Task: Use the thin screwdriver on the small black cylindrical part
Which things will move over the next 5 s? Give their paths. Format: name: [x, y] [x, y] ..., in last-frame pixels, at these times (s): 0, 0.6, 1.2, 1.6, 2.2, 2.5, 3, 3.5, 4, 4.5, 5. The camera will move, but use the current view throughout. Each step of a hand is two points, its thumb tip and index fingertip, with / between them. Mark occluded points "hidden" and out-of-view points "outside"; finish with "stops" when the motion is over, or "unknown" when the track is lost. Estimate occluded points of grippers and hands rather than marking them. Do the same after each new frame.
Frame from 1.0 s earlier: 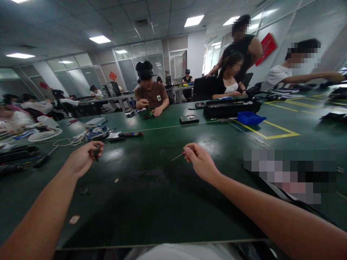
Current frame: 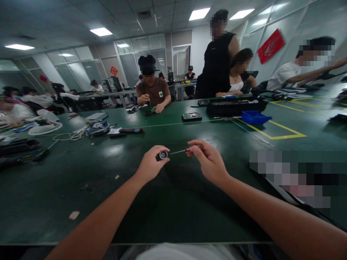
small black cylindrical part: [163, 155] [164, 157] [165, 157] [166, 160] stops
thin screwdriver: [185, 150] [179, 155] [181, 153] [181, 156] [182, 156] stops
left hand: [168, 158]/[169, 151] [169, 162]/[170, 153] [170, 163]/[172, 152] stops
right hand: [192, 147]/[188, 145] [183, 154]/[179, 152] [185, 151]/[182, 151] [182, 154]/[185, 157] [187, 154]/[182, 148] [185, 153]/[182, 151] [185, 154]/[182, 149] [186, 152]/[183, 147] [186, 151]/[183, 155] [186, 152]/[184, 148] [187, 151]/[186, 150]

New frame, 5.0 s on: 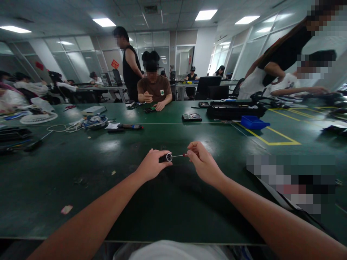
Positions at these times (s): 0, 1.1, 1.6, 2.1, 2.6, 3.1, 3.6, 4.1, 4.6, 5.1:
right hand: [188, 151]/[187, 150] [190, 144]/[188, 150] [189, 144]/[194, 158] [191, 143]/[193, 157] [190, 144]/[194, 158] [185, 154]/[184, 153] [187, 153]/[183, 153] [187, 150]/[183, 151] [188, 150]/[183, 150] [195, 142]/[191, 147]

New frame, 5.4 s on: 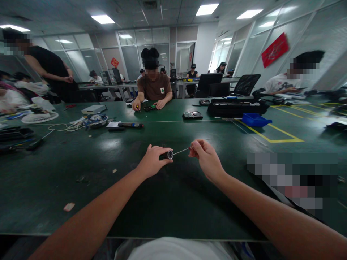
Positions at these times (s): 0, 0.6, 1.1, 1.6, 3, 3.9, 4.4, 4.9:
right hand: [194, 142]/[191, 145] [192, 142]/[189, 145] [187, 147]/[194, 157] [190, 145]/[186, 149] [186, 150]/[185, 149] [188, 150]/[187, 146] [193, 141]/[193, 145] [190, 143]/[189, 146]

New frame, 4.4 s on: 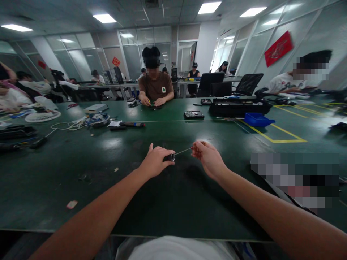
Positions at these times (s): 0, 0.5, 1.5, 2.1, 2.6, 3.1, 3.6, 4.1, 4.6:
right hand: [194, 140]/[194, 145] [192, 142]/[190, 146] [191, 145]/[186, 151] [190, 148]/[187, 142] [190, 148]/[189, 144] [196, 139]/[194, 145] [191, 143]/[189, 148] [190, 147]/[187, 152] [191, 147]/[185, 149]

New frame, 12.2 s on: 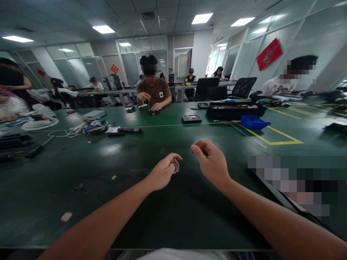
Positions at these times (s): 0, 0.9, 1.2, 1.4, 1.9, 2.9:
small black cylindrical part: [174, 168] [174, 162] stops
thin screwdriver: [193, 152] [188, 154] stops
right hand: [193, 146]/[193, 149] [193, 149]/[192, 149] [188, 154]/[194, 157] [190, 154]/[188, 152] [193, 151]/[188, 149] [189, 152]/[187, 151]

